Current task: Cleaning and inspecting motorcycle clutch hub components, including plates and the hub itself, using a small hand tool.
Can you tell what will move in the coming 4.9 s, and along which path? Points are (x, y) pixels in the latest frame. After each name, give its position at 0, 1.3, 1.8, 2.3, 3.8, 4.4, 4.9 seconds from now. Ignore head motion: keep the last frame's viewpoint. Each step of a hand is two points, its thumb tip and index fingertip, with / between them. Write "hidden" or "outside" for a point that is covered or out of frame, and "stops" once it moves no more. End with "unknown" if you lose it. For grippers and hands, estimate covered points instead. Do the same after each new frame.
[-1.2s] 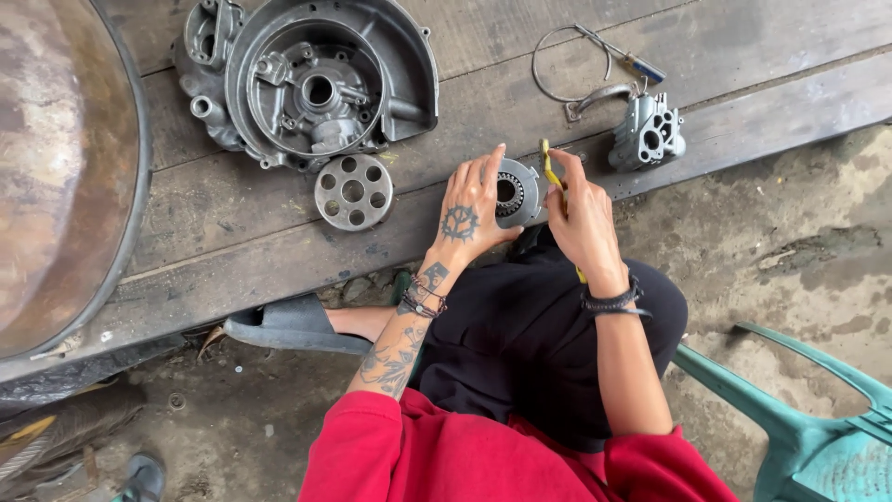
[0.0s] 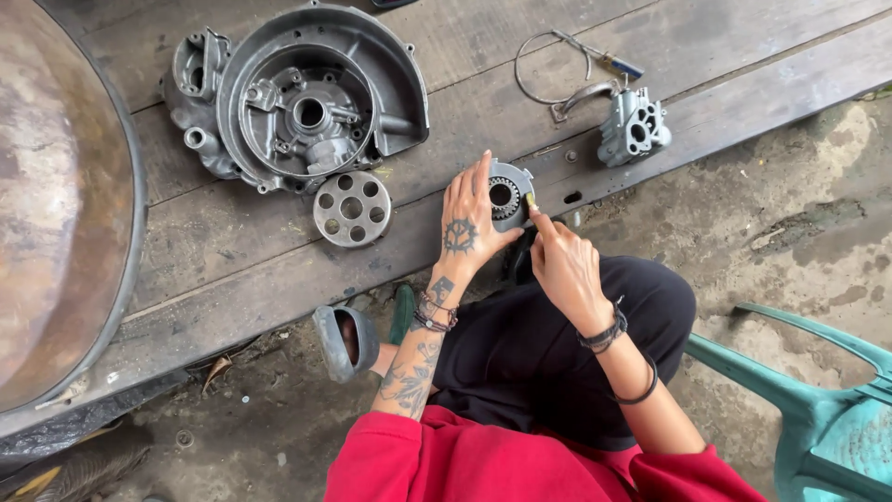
yellow cleaning brush: (532, 206) (527, 185) (530, 193) (525, 214) (588, 237) (535, 198) (537, 196)
left hand: (511, 237)/(485, 161) (522, 228)/(485, 154) (522, 232)/(487, 157) (518, 230)/(486, 158) (514, 211)/(525, 156) (533, 221)/(476, 153) (532, 222)/(478, 154)
right hand: (544, 239)/(533, 210) (537, 209)/(528, 188) (541, 228)/(531, 204) (538, 243)/(526, 218) (590, 242)/(592, 213) (554, 227)/(539, 207) (556, 219)/(541, 203)

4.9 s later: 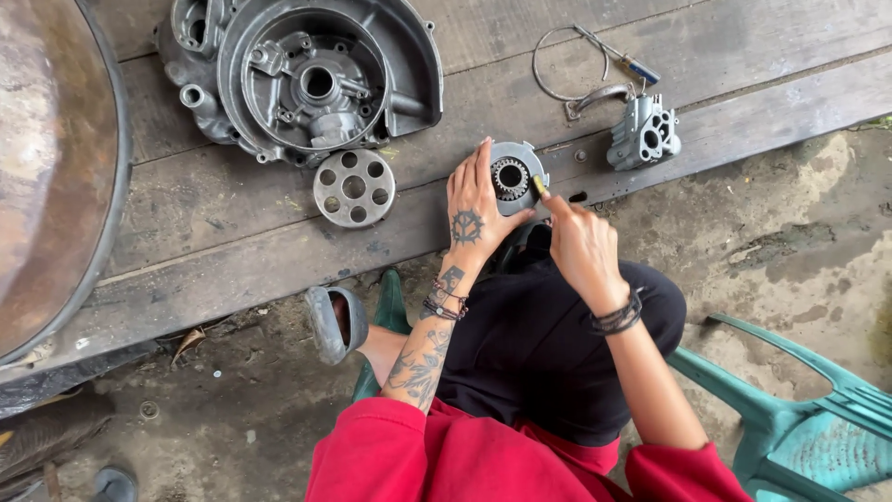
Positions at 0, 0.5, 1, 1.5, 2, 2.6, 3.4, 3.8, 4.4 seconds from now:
yellow cleaning brush: (542, 190) (546, 194) (544, 199) (545, 186) (605, 193) (613, 206) (596, 200) (585, 200) (490, 270)
round metal clutch cover with holes: (353, 187) (353, 187) (353, 187) (353, 187) (362, 185) (399, 199) (440, 206) (449, 214) (465, 233)
left hand: (532, 216)/(488, 140) (534, 212)/(492, 138) (533, 216)/(494, 141) (536, 216)/(496, 142) (424, 216)/(387, 178) (436, 220)/(395, 196) (405, 201)/(401, 189) (412, 211)/(407, 195) (441, 206)/(442, 198)
right hand: (559, 215)/(545, 198) (565, 219)/(551, 199) (561, 221)/(547, 202) (563, 217)/(549, 197) (612, 202)/(607, 178) (618, 215)/(615, 193) (600, 208)/(596, 186) (591, 208)/(586, 186) (500, 285)/(487, 256)

